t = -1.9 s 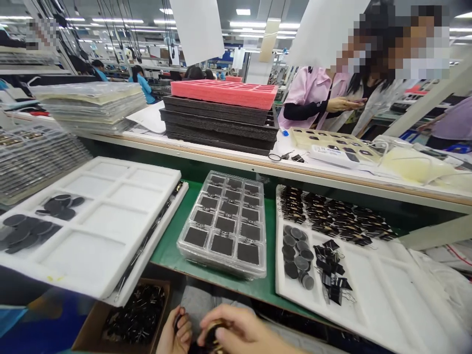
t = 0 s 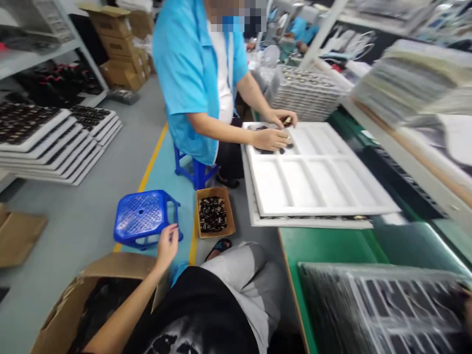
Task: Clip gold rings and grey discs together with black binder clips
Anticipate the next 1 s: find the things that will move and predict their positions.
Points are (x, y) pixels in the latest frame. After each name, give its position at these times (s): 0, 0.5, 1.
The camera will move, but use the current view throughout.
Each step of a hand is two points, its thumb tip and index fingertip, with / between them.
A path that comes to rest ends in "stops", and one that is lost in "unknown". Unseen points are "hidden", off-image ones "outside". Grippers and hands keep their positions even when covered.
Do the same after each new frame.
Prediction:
white foam tray with grey discs: (313, 167) (324, 158) (315, 145)
left hand: (175, 232)/(175, 226) (263, 186)/(250, 175) (261, 182)/(251, 176)

